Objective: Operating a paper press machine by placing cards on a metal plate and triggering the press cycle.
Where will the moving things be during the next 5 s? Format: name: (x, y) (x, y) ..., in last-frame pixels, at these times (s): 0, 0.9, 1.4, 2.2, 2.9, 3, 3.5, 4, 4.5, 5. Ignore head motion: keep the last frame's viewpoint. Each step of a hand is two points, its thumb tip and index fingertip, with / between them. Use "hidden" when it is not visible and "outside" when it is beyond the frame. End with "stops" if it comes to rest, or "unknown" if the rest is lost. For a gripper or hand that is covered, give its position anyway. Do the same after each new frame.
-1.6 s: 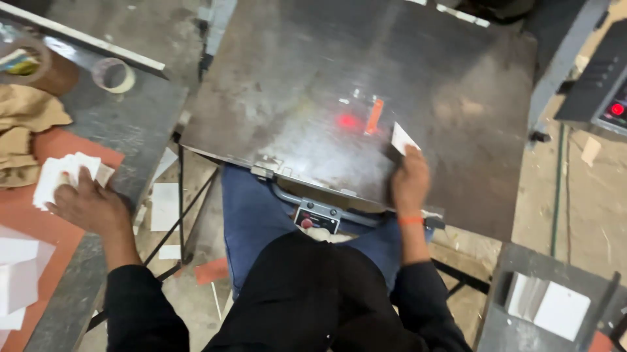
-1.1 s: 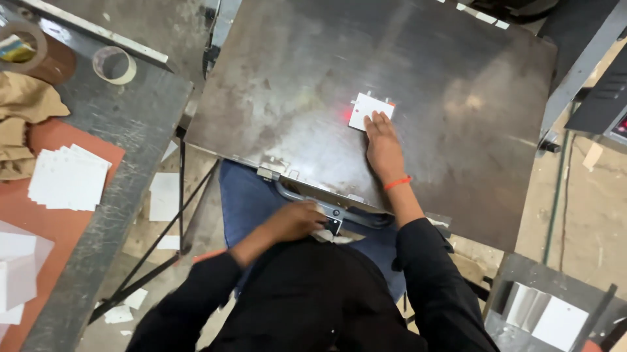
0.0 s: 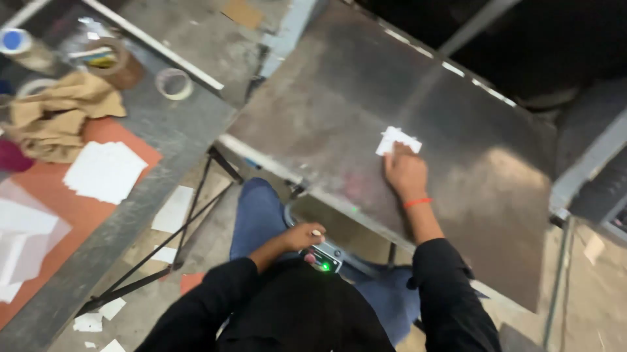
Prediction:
white card: (398, 143) hidden hidden (380, 178) (55, 194) (58, 189) hidden hidden hidden hidden
white card: hidden hidden outside (410, 198) (417, 89) hidden hidden hidden (398, 144) (268, 209)
white card: hidden hidden hidden hidden hidden hidden outside (514, 347) (516, 267) (375, 165)
left hand: (323, 242)/(325, 229) (309, 239)/(305, 239) (311, 232)/(308, 230) (376, 219)/(381, 185) (88, 215)/(76, 203) (98, 207)/(81, 197) (269, 235)/(272, 225) (288, 238)/(291, 232) (375, 239)/(373, 232) (262, 227)/(273, 218)
right hand: (386, 152)/(397, 142) outside outside (409, 228)/(412, 206) (415, 90)/(430, 75) (432, 147)/(435, 141) outside outside (507, 302)/(519, 280) (378, 181)/(374, 169)

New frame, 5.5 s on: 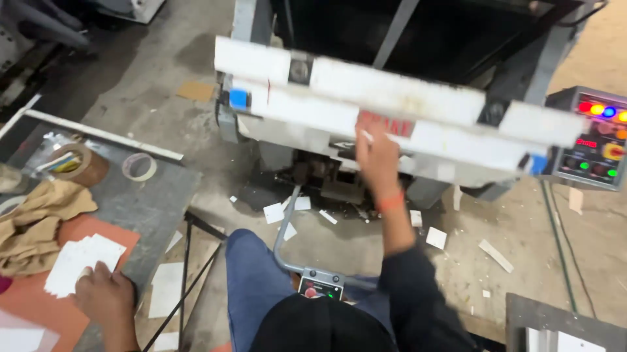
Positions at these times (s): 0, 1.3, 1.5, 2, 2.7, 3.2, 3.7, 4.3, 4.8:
white card: hidden hidden (358, 131) (264, 226) hidden hidden hidden hidden hidden
white card: hidden hidden (472, 206) (345, 162) hidden hidden hidden (340, 189) (83, 256)
white card: hidden hidden (553, 337) (553, 337) outside outside (574, 344) (350, 175) (348, 128)
left hand: (114, 272)/(104, 267) (329, 253)/(325, 251) (373, 210)/(368, 206) (254, 242)/(262, 231) (195, 240)/(194, 230) (310, 267)/(309, 261) (309, 251)/(311, 247) (354, 223)/(351, 187) (117, 263)/(115, 257)

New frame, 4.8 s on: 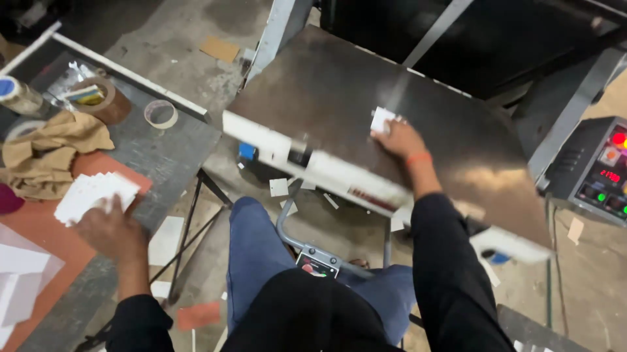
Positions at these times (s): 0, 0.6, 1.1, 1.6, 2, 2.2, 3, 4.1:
white card: (385, 121) hidden hidden hidden (368, 172) (324, 200) hidden hidden
white card: outside outside outside (471, 273) (382, 160) (375, 156) hidden hidden
left hand: (129, 212)/(128, 206) (250, 203)/(251, 198) (304, 253)/(305, 247) (335, 246)/(334, 244) (368, 213)/(373, 179) (316, 230)/(325, 213) (226, 202)/(228, 199) (332, 231)/(332, 228)
right hand: (375, 135)/(388, 122) (536, 342)/(542, 334) outside unknown

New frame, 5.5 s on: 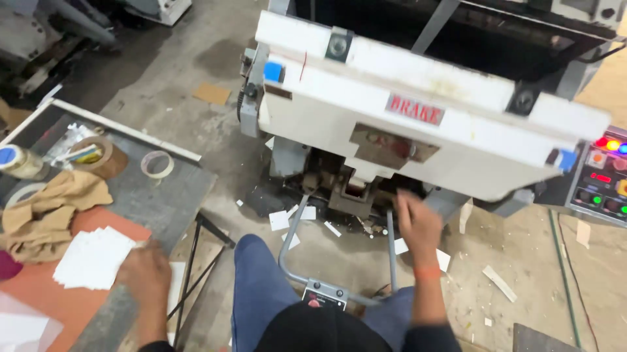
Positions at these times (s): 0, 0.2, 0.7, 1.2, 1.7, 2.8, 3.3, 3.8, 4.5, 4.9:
white card: hidden hidden outside (467, 286) (363, 185) hidden hidden hidden (269, 228) (104, 261)
white card: hidden hidden hidden hidden outside hidden hidden (607, 346) (366, 174) (383, 109)
left hand: (159, 252)/(156, 246) (279, 247)/(280, 241) (313, 269)/(313, 263) (354, 240)/(351, 238) (346, 255)/(351, 225) (273, 259)/(277, 247) (308, 272)/(307, 265) (356, 246)/(355, 242) (264, 247)/(272, 238) (127, 272)/(121, 264)
right hand: (400, 200)/(400, 196) (542, 332)/(542, 323) outside unknown

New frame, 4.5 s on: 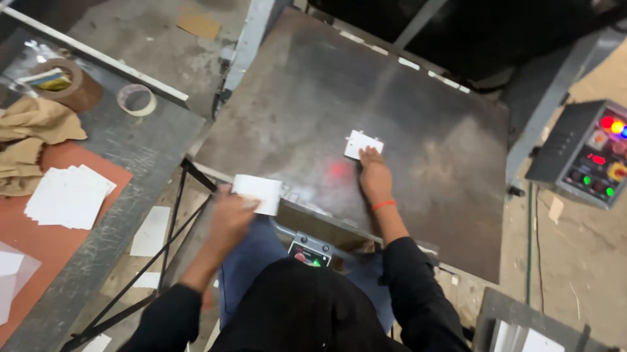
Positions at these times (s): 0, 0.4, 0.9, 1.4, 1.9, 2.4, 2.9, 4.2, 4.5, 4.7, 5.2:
white card: (257, 194) (77, 212) hidden hidden hidden hidden hidden hidden hidden hidden hidden
white card: (363, 146) (392, 76) (399, 73) (406, 70) (412, 68) (348, 186) (53, 198) hidden hidden hidden hidden
white card: hidden hidden outside outside outside (366, 162) (382, 87) hidden (415, 52) (366, 144) (162, 175)
white card: hidden hidden hidden hidden hidden outside hidden hidden (576, 307) (419, 175) (366, 124)
left hand: (250, 212)/(259, 205) (103, 225)/(97, 217) (267, 214)/(275, 207) (293, 237)/(297, 239) (332, 227)/(333, 227) (340, 229)/(349, 196) (84, 219)/(81, 207) outside (454, 277)/(459, 282) (383, 170)/(378, 150) (168, 201)/(169, 185)
right hand: (369, 163)/(363, 148) (385, 92)/(395, 79) (545, 328)/(545, 328) outside outside/(558, 347) (370, 178)/(365, 163) (377, 98)/(390, 94) unknown

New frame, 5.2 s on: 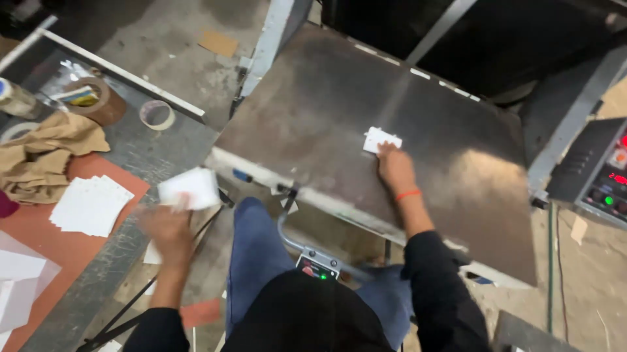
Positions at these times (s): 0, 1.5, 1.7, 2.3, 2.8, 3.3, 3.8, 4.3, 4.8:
white card: (382, 142) hidden (416, 82) (348, 197) (113, 212) hidden hidden hidden hidden
white card: hidden hidden outside (372, 167) (403, 92) (406, 89) (409, 86) (412, 83) (348, 194)
white card: hidden hidden hidden outside outside outside outside (478, 286) (374, 162)
left hand: (193, 214)/(194, 199) (312, 237)/(312, 236) (345, 244)/(336, 243) (340, 242)/(352, 212) (132, 225)/(130, 215) (295, 239)/(299, 236) (309, 242)/(310, 237) (361, 217)/(362, 215) (337, 234)/(347, 206)

